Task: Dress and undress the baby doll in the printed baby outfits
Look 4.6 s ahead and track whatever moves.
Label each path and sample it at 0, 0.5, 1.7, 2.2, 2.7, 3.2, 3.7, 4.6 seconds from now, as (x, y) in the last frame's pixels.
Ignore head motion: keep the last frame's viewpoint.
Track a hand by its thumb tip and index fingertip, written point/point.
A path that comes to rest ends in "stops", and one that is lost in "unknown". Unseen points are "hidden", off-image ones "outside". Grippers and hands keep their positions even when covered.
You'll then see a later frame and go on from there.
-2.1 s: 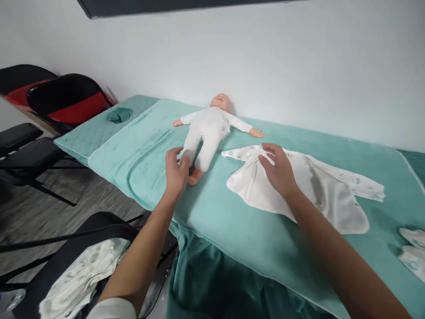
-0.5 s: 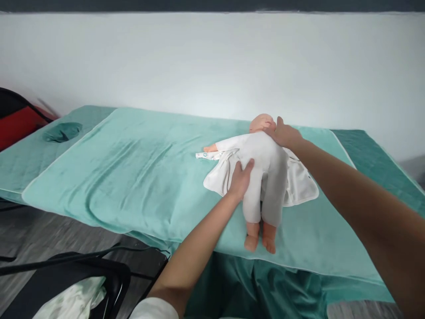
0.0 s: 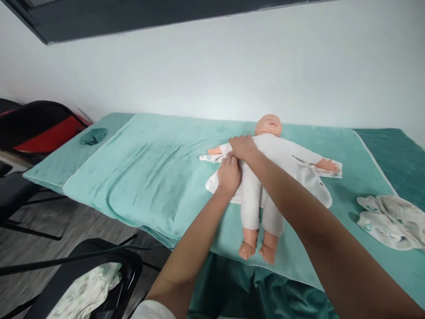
baby doll: (267, 161) (277, 164) (280, 165) (278, 164) (273, 166) (264, 164) (263, 163) (256, 165)
printed baby shirt: (272, 175) (268, 180) (262, 180) (264, 180) (268, 173) (274, 171) (274, 173) (277, 176)
left hand: (236, 163)/(238, 160) (222, 156)/(224, 157) (220, 154)/(221, 160) (227, 156)/(230, 157) (240, 150)/(239, 151) (254, 135)/(252, 138) (258, 140)/(262, 140) (290, 143)/(301, 138)
right hand: (229, 152)/(231, 145) (230, 153)/(235, 150) (236, 157)/(244, 155) (244, 144)/(243, 143) (299, 152)/(300, 151) (281, 153)/(284, 147) (281, 154)/(282, 146) (311, 158)/(310, 161)

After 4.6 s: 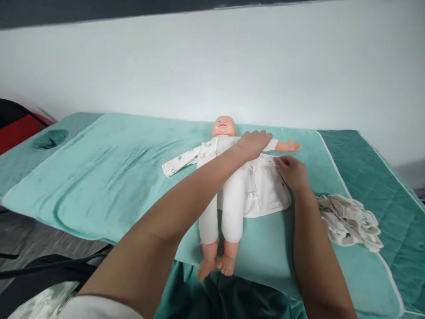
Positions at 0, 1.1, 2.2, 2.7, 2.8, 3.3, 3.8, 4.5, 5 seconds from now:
printed baby shirt: (242, 180) (246, 173) (222, 171) (225, 171) (224, 171) (226, 171) (230, 161) stops
left hand: (255, 146)/(266, 141) (253, 155)/(260, 149) (199, 206)/(200, 194) (194, 203)/(194, 205) (192, 206)/(191, 205) (197, 172)/(203, 172) (207, 152)/(213, 150) (172, 145)/(173, 144) (181, 153)/(183, 148)
right hand: (276, 161)/(277, 163) (286, 156)/(270, 152) (252, 210)/(258, 196) (250, 201)/(256, 195) (252, 206)/(257, 197) (258, 172)/(252, 171) (246, 154)/(240, 154) (302, 158)/(296, 151) (279, 164)/(290, 154)

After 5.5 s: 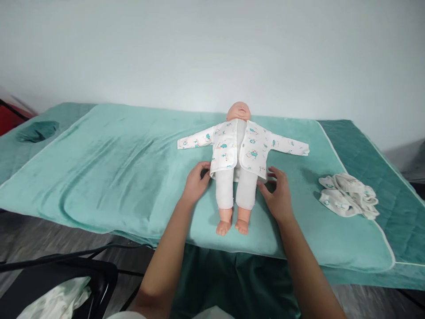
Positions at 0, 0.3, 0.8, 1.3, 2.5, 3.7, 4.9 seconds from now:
printed baby shirt: (239, 149) (241, 149) (239, 144) (240, 143) (223, 195) stops
printed baby pants: (349, 196) (349, 196) (349, 196) (349, 196) (290, 208) (205, 243) (266, 227)
left hand: (209, 172)/(211, 166) (211, 176)/(212, 173) (219, 161)/(220, 161) (203, 157)/(199, 151) outside/(332, 274) unknown
right hand: (260, 182)/(269, 166) (271, 178)/(273, 170) (260, 167)/(258, 164) (270, 162)/(279, 154) (307, 196)/(311, 198) outside unknown

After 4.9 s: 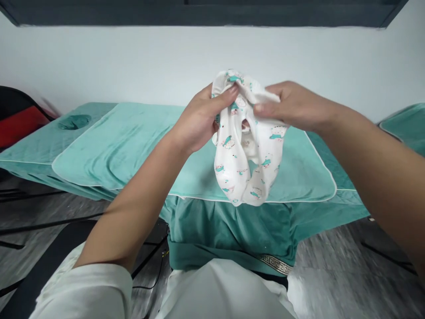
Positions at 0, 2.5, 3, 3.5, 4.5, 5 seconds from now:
printed baby pants: (246, 140) (223, 144) (226, 139) (230, 143) (230, 152) (237, 176)
left hand: (246, 86)/(246, 98) (228, 111)/(224, 116) (236, 104)/(233, 107) (241, 122)/(240, 125) (237, 138)/(238, 142) (239, 165)/(237, 166)

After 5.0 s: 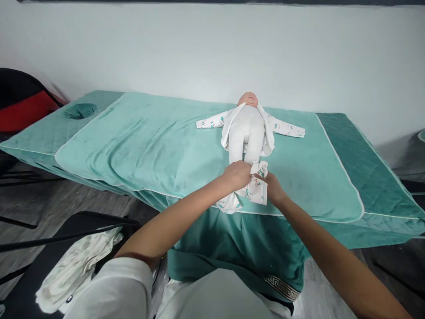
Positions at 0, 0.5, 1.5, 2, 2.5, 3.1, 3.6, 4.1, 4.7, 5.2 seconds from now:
printed baby pants: (247, 187) (247, 189) (254, 166) (256, 159) (251, 153) (241, 149) (241, 148) (238, 151) (240, 147) (237, 150)
left hand: (251, 174)/(248, 174) (254, 178)/(255, 173) (263, 151)/(260, 153) (252, 141)/(255, 140) (247, 134)/(249, 131) (243, 122)/(240, 129) (240, 133)/(237, 137) (236, 130)/(233, 134) (236, 134)/(232, 138) (235, 128)/(231, 135)

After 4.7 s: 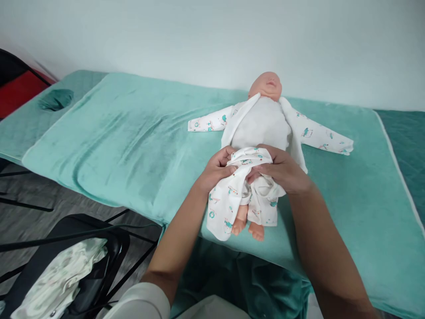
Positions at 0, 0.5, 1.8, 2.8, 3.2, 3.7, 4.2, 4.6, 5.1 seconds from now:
printed baby pants: (244, 188) (240, 190) (245, 190) (254, 207) (258, 229) (254, 232) (250, 234) (254, 232) (255, 234)
left hand: (240, 166)/(234, 163) (238, 152)/(233, 157) (235, 160)/(228, 159) (248, 203)/(236, 201) (247, 230)/(234, 238) (231, 238)/(229, 243) (226, 230)/(226, 234) (232, 230)/(235, 231) (233, 228)/(243, 228)
right hand: (250, 167)/(249, 166) (236, 179)/(237, 163) (236, 181)/(238, 171) (247, 184)/(247, 181) (248, 193)/(246, 193) (253, 196)/(244, 198) (251, 199)/(255, 202) (251, 197)/(252, 199) (253, 196)/(253, 197)

